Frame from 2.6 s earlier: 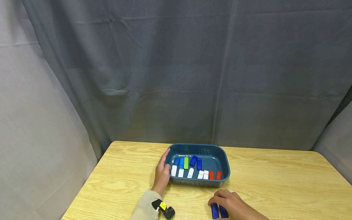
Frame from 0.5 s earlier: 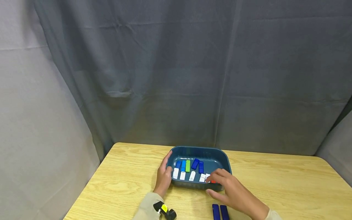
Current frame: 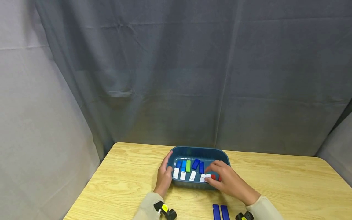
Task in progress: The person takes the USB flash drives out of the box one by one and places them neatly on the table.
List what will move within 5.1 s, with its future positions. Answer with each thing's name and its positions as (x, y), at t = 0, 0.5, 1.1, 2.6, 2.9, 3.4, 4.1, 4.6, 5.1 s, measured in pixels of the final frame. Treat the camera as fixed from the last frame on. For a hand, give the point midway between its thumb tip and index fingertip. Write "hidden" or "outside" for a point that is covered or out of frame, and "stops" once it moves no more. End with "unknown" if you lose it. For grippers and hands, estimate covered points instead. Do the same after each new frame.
right hand: (208, 175) (208, 170) stops

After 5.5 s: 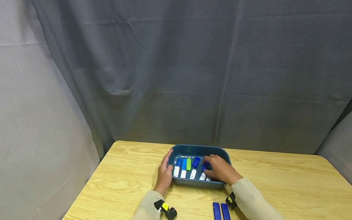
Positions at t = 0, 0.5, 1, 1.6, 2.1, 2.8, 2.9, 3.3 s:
dark blue USB flash drive: (205, 166) (205, 166) (205, 166) (204, 166) (204, 168) (208, 173) (208, 173) hidden
right hand: (207, 166) (207, 166) (207, 165) (206, 164) (206, 168) (210, 172) (211, 173) unknown

